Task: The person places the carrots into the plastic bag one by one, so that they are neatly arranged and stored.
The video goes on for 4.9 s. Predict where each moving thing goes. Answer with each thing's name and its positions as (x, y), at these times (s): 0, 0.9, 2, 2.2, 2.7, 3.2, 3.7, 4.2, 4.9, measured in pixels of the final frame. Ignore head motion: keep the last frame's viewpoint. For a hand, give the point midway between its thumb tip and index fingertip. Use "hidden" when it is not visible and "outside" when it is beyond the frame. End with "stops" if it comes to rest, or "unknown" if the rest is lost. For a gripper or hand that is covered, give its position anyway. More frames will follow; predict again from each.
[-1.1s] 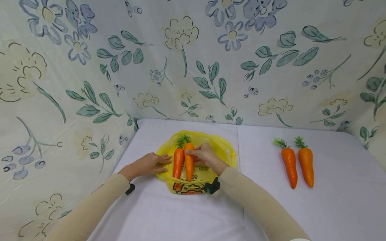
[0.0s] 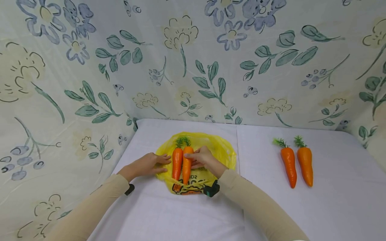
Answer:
right hand: (191, 155) (190, 159) (192, 158) (192, 157) (193, 157) (196, 154) (210, 151) (229, 150) (253, 149)

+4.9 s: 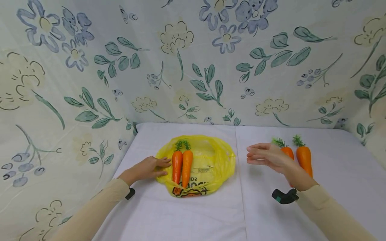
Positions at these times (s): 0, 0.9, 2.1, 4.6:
right hand: (251, 149) (284, 151) (308, 149) (310, 155)

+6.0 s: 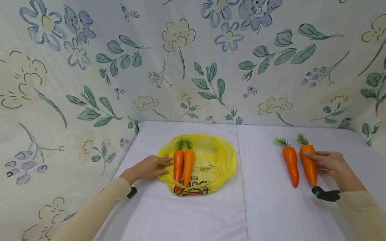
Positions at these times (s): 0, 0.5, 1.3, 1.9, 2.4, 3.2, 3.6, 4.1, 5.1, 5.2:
light orange carrot: hidden hidden (300, 161) (281, 158) (271, 160) (260, 162) (252, 164) (243, 164) (221, 167) (220, 167)

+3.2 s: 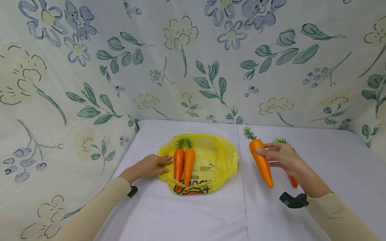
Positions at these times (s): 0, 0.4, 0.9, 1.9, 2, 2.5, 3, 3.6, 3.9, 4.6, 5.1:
light orange carrot: (261, 161) (254, 163) (245, 164) (222, 166) (221, 166) (216, 169) (212, 168) (208, 165) (207, 164) (201, 163) (198, 163)
right hand: (263, 149) (255, 151) (244, 150) (222, 155) (221, 155) (216, 158) (212, 159) (210, 157) (208, 155) (203, 156) (202, 156)

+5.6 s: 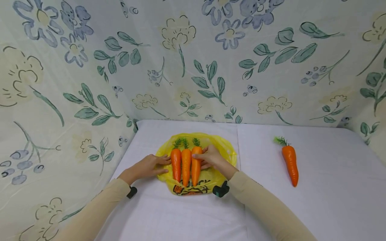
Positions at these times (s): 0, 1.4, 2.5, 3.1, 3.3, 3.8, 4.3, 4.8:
right hand: (200, 155) (202, 156) (208, 152) (223, 144) (229, 142) (245, 140) (261, 140) (275, 140)

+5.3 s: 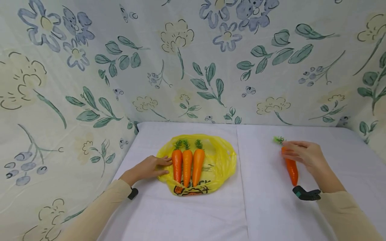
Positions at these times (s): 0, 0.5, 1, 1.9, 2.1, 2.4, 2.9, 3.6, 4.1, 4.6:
dark orange carrot: (291, 164) (291, 164) (291, 164) (289, 162) (289, 163) (288, 163) (292, 162) (286, 162) (275, 167) (260, 169)
right hand: (289, 143) (300, 147) (301, 150) (297, 154) (296, 155) (295, 156) (298, 155) (294, 153) (285, 154) (270, 155)

